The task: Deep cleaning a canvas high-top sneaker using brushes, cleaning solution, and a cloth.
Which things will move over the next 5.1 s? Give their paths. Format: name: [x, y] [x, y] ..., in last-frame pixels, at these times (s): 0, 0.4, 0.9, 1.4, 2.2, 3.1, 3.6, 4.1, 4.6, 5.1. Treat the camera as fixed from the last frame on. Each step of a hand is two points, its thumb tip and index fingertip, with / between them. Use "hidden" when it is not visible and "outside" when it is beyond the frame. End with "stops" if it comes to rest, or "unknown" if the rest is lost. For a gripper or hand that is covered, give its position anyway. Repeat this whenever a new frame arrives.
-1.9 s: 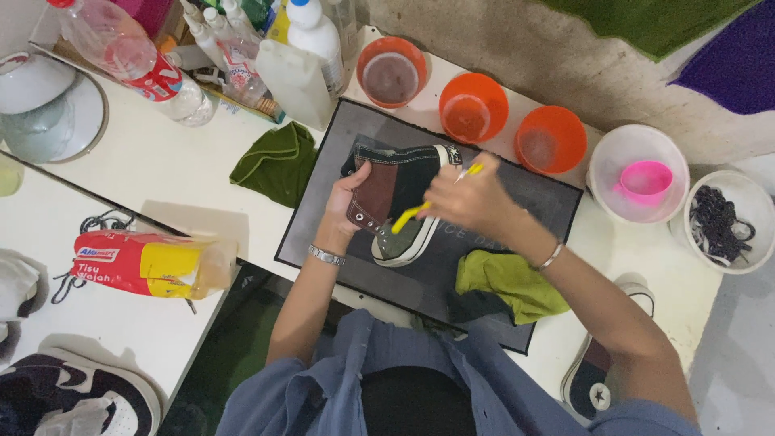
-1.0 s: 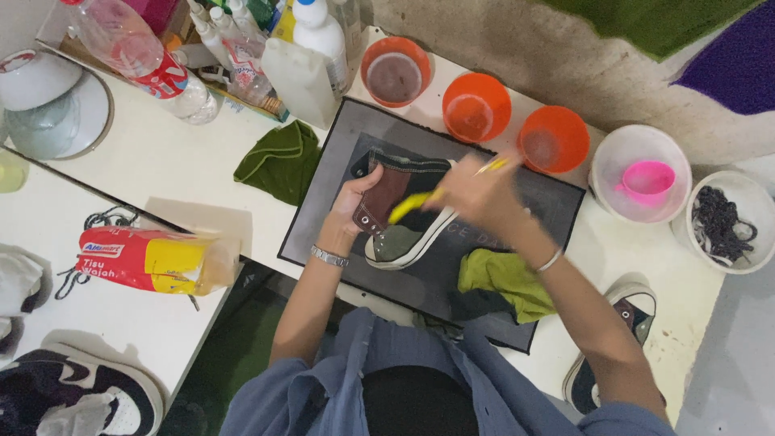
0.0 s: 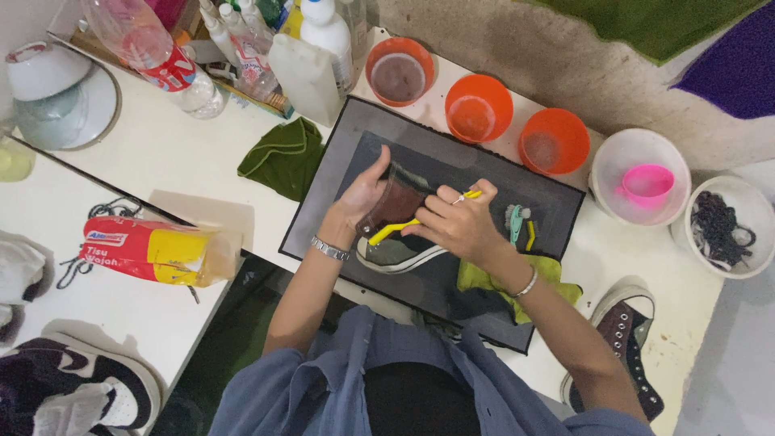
multicolor canvas high-top sneaker: [400, 216] [418, 201] [399, 192] [404, 215] [410, 200] [429, 209] [440, 203] [447, 201] [370, 274] [353, 262]
yellow angled brush: [421, 219] [527, 163] [573, 176] [548, 191] [457, 236] [455, 249] [472, 227] [564, 172] [476, 233] [370, 274]
left hand: [387, 146]/[427, 184] [346, 131]/[412, 152] [326, 178]/[387, 165] [340, 181]/[391, 171] [338, 194]/[374, 192] [387, 195]/[413, 195] [421, 196]/[441, 198] [428, 199]/[446, 204] [357, 235]/[358, 240] [358, 212]/[347, 228]
right hand: [403, 230]/[427, 225] [502, 161]/[525, 169] [567, 168]/[572, 179] [539, 182]/[546, 192] [444, 238]/[460, 242] [452, 249]/[464, 245] [474, 235]/[481, 238] [566, 169]/[567, 198] [478, 228]/[475, 241] [367, 273]/[376, 279]

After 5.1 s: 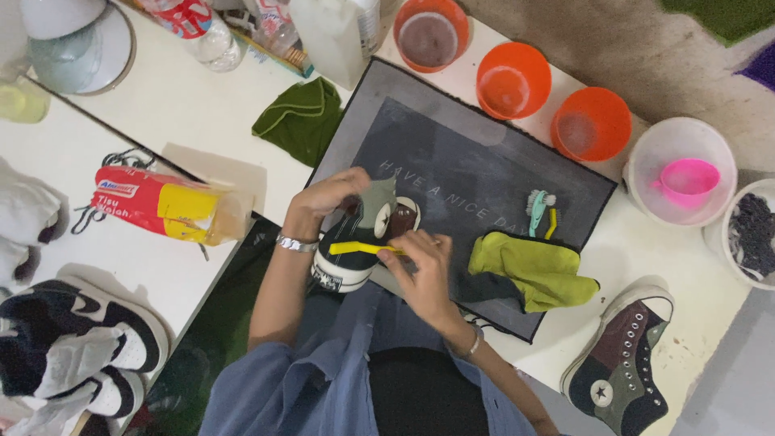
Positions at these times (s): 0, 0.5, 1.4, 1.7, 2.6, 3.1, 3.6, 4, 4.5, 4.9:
multicolor canvas high-top sneaker: [363, 236] [353, 228] [353, 218] [357, 224] [410, 214] [414, 217] [417, 212] [413, 216] [415, 214] [422, 202]
yellow angled brush: [381, 251] [403, 245] [415, 242] [400, 232] [448, 238] [429, 269] [444, 247] [459, 218] [471, 172] [464, 174]
left hand: [372, 184]/[360, 200] [372, 201]/[348, 207] [382, 193]/[354, 201] [372, 188]/[349, 199] [394, 250]/[382, 263] [384, 225]/[392, 236] [384, 222]/[387, 232] [380, 228]/[392, 238] [398, 227]/[400, 238] [458, 261]/[445, 233]
right hand: [378, 249]/[387, 256] [395, 244]/[408, 256] [409, 244]/[419, 256] [392, 235]/[403, 244] [459, 247]/[452, 233] [439, 283]/[435, 274] [453, 262]/[448, 255] [464, 230]/[460, 228] [477, 182]/[474, 181] [470, 184]/[466, 181]

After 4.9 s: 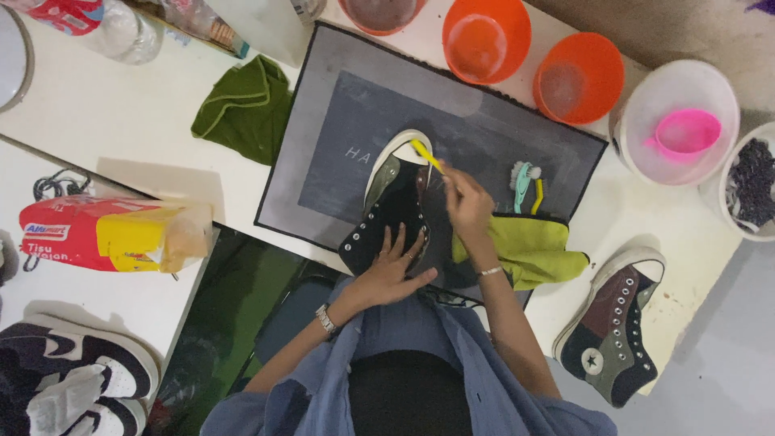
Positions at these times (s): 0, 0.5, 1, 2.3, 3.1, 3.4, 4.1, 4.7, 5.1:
multicolor canvas high-top sneaker: [392, 206] [389, 202] [389, 204] [407, 211] stops
yellow angled brush: [438, 166] [513, 55] [413, 10] [495, 49] [471, 183] [472, 187] [468, 182] [471, 179] [461, 174]
left hand: [437, 274]/[423, 235] [424, 224]/[421, 223] [415, 200]/[418, 210] [437, 205]/[438, 187] [458, 226]/[442, 185] [459, 225]/[440, 183] [443, 228]/[442, 183] [442, 229]/[443, 184] [455, 228]/[446, 182]
right hand: [445, 177]/[441, 173] [515, 81]/[535, 52] [433, 17]/[420, 5] [501, 67]/[506, 48] [473, 184]/[471, 182] [477, 188]/[475, 189] [466, 184]/[466, 183] [468, 179]/[469, 176] [455, 170]/[458, 174]

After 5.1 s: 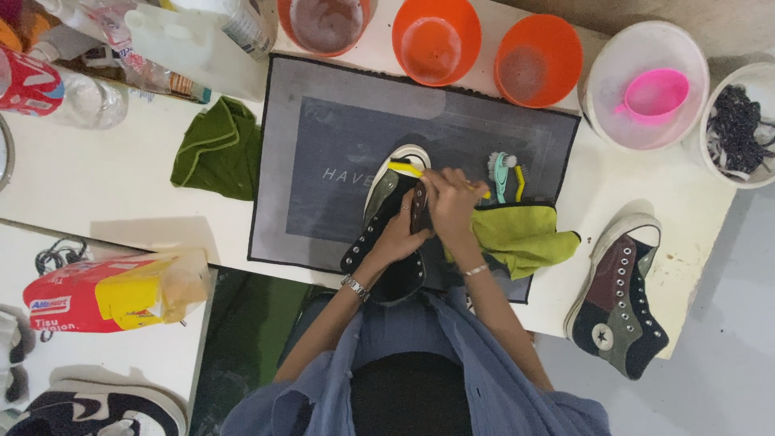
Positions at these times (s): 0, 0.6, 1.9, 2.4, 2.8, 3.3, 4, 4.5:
yellow angled brush: [430, 178] [557, 175] [562, 168] stops
yellow angled brush: [521, 184] [521, 184] [361, 30] outside outside [449, 185] [433, 170] [446, 193]
right hand: [424, 174]/[428, 177] [547, 183]/[563, 185] [363, 33]/[350, 9] outside outside [451, 189]/[448, 184] [437, 181]/[436, 181] [448, 198]/[445, 199]

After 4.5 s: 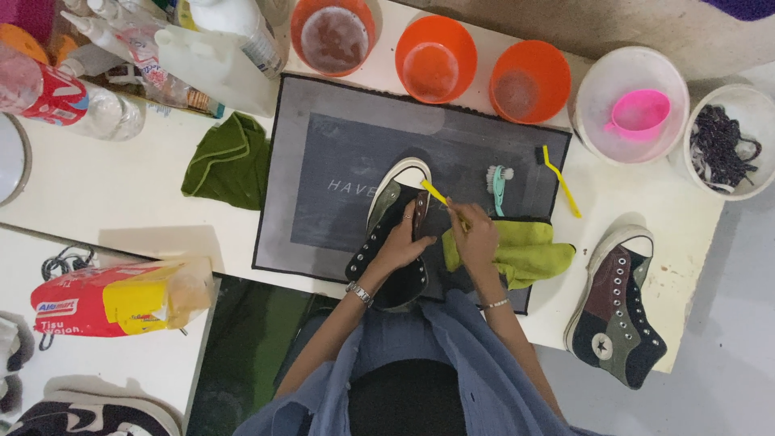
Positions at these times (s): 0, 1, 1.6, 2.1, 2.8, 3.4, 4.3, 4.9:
yellow angled brush: [449, 203] [446, 201] [438, 187] [437, 197] [436, 195] [417, 186] [442, 155] [439, 160]
right hand: [451, 207]/[448, 208] [449, 202]/[447, 203] [439, 188]/[437, 188] [444, 200]/[443, 202] [434, 201]/[433, 200] [411, 191]/[409, 191] [435, 157]/[435, 157] [428, 163]/[428, 162]

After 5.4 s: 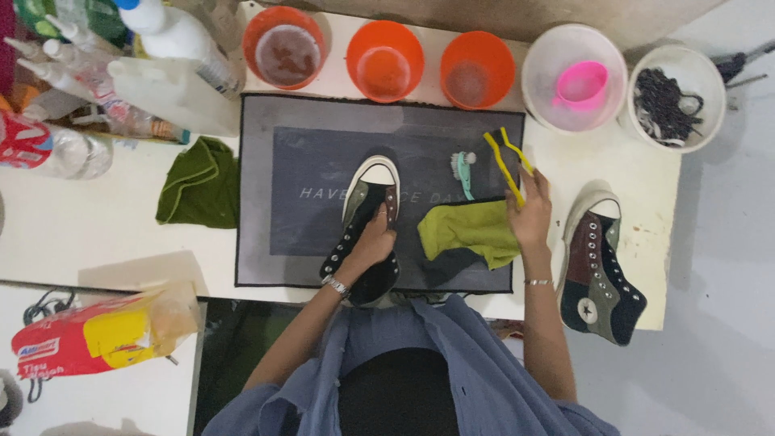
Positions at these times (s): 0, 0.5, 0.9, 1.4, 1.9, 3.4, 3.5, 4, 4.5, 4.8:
multicolor canvas high-top sneaker: [367, 226] [366, 240] [362, 245] [360, 242] [366, 240] [356, 251] [353, 253] [359, 253] [373, 253] [376, 257]
lime green and gray cloth: [467, 236] [458, 240] [363, 193] [378, 175] [403, 201] [435, 193] [432, 203] [415, 307] [435, 400] [464, 406]
left hand: [391, 230]/[386, 202] [396, 248]/[390, 214] [392, 244]/[384, 219] [386, 248]/[378, 218] [390, 250]/[388, 221] [379, 272]/[377, 229] [384, 276]/[384, 232] [382, 292]/[398, 250] [395, 302]/[414, 257] [393, 306]/[412, 268]
right hand: [510, 192]/[520, 166] [483, 238]/[480, 230] [360, 193]/[361, 187] [383, 180]/[388, 163] [404, 202]/[412, 193] [448, 168]/[448, 173] [459, 170]/[458, 175] [466, 211]/[473, 203] [450, 233]/[470, 212] [445, 249]/[443, 230]

